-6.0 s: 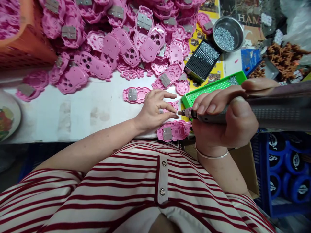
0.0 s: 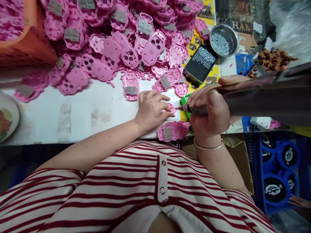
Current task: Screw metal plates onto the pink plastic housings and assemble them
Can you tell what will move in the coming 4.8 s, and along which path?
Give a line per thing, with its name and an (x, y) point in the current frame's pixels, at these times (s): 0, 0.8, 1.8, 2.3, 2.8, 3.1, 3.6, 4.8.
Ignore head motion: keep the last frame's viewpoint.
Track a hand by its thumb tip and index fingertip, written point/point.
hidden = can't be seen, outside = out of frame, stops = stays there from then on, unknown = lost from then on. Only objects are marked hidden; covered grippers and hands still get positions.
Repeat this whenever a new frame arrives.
electric screwdriver: hidden (250, 109) (273, 123) (283, 129) (264, 128) (252, 128) stops
pink housing with metal plate: (168, 110) (168, 110) (166, 108) (160, 118) (154, 119) (152, 118) (146, 114) hidden
pink housing with metal plate: (173, 131) (173, 131) (173, 131) (173, 131) (173, 131) (169, 124) (148, 107) hidden
left hand: (174, 113)/(170, 113) (176, 115)/(173, 114) (168, 113)/(165, 113) (171, 132)/(165, 129) (144, 120)/(142, 117) (136, 115)/(133, 114) (82, 107)/(88, 107) (81, 107)/(87, 100)

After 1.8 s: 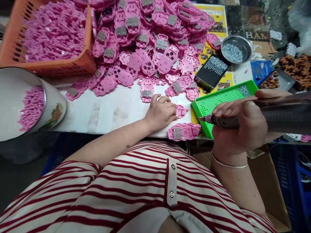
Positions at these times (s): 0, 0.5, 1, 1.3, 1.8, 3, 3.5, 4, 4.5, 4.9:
electric screwdriver: (293, 127) (309, 135) (283, 132) (269, 131) stops
pink housing with metal plate: (147, 90) (147, 90) (147, 90) (147, 90) (147, 90) (147, 90) (145, 111) (146, 112) (142, 111) (138, 110)
pink housing with metal plate: (177, 112) (170, 119) (165, 118) (164, 117) (158, 115) hidden hidden hidden hidden hidden
pink housing with metal plate: (184, 132) (184, 132) (184, 132) (179, 127) (160, 110) hidden (179, 82) stops
left hand: (178, 116)/(175, 116) (181, 132)/(175, 128) (156, 115)/(155, 115) (150, 113)/(147, 113) (112, 102)/(114, 104) (109, 104)/(114, 99) (144, 114)/(141, 102) (146, 119)/(144, 103) (140, 117)/(140, 102) (139, 111)/(132, 99)

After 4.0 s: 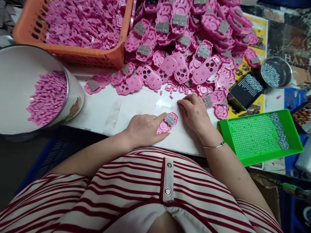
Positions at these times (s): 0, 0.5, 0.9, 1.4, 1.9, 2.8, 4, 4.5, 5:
pink housing with metal plate: (167, 123) (164, 121) (160, 120) (165, 124) (165, 124) (168, 127) (170, 120) stops
pink housing with metal plate: (213, 100) (213, 100) (213, 100) (213, 100) (213, 100) (192, 130) (193, 133) (186, 142) (183, 137)
left hand: (167, 131)/(166, 112) (161, 128)/(162, 111) (162, 123)/(154, 106) (165, 132)/(167, 111) (165, 133)/(167, 111) (171, 123)/(169, 111) (179, 109)/(181, 94) (187, 146)/(186, 131) (180, 146)/(182, 136)
right hand: (182, 103)/(176, 102) (175, 110)/(172, 106) (173, 117)/(170, 115) (171, 107)/(171, 111) (172, 106)/(174, 103) (188, 120)/(192, 116) (189, 112)/(185, 113) (194, 133)/(191, 134) (199, 111)/(197, 109)

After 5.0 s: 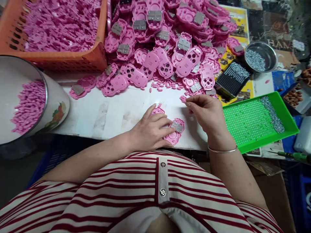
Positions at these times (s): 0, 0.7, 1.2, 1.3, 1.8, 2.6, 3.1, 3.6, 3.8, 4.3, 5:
pink housing with metal plate: (157, 115) (157, 115) (155, 119) (155, 118) (154, 117) (150, 116) (149, 116) (151, 115) (151, 114) (151, 115) (147, 115)
small pink plastic piece: (184, 99) (184, 99) (184, 99) (184, 99) (184, 100) (160, 104) (155, 105) (159, 106) (159, 105) (160, 106) hidden
left hand: (172, 140)/(174, 130) (169, 126)/(169, 116) (161, 126)/(156, 113) (159, 124)/(156, 112) (157, 122)/(156, 111) (157, 101)/(156, 99) (151, 99)/(151, 95) (161, 122)/(154, 103) (161, 121)/(156, 104) (161, 120)/(158, 105) (176, 145)/(172, 131)
right hand: (187, 102)/(185, 101) (189, 102)/(187, 96) (179, 107)/(178, 102) (181, 105)/(180, 103) (189, 103)/(187, 98) (163, 106)/(160, 100) (159, 112)/(155, 107) (167, 111)/(163, 110) (166, 111)/(163, 110) (168, 112)/(162, 109) (197, 103)/(193, 103)

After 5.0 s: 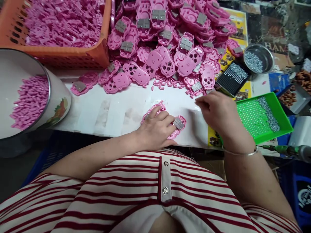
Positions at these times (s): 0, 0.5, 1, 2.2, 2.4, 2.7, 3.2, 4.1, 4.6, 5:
pink housing with metal plate: (176, 127) (185, 139) (167, 121) (165, 119) (163, 120) (164, 121) (165, 120) (157, 115) stops
left hand: (177, 142)/(173, 129) (188, 154)/(188, 139) (170, 137)/(175, 133) (163, 135)/(169, 132) (163, 135)/(169, 133) (163, 134)/(169, 132) (164, 135)/(168, 130) (156, 129)/(161, 126) (114, 36)/(103, 16) (106, 37)/(88, 24)
right hand: (198, 102)/(193, 102) (196, 101)/(190, 97) (190, 92)/(186, 96) (166, 105)/(168, 107) (166, 105)/(166, 107) (243, 101)/(241, 94) (198, 104)/(195, 104) (199, 90)/(197, 89) (181, 93)/(180, 91) (179, 97)/(176, 96)

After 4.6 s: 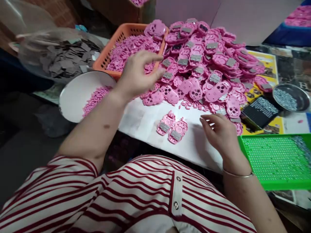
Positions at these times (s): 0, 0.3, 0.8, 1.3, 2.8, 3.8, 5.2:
pink housing with metal plate: (178, 131) (178, 131) (178, 131) (178, 131) (172, 133) (169, 134) (165, 132)
pink housing with dark holes: (217, 91) (217, 91) (217, 91) (217, 91) (187, 87) (199, 110) (179, 135)
left hand: (164, 75)/(159, 63) (151, 69)/(141, 61) (145, 72)/(136, 57) (172, 60)/(161, 48) (169, 147)/(172, 134) (166, 145)/(171, 134) (162, 143)/(166, 133)
right hand: (204, 118)/(202, 116) (201, 121)/(197, 119) (201, 123)/(197, 121) (213, 116)/(212, 114) (193, 95)/(198, 82) (202, 115)/(205, 114) (187, 142)/(179, 136)

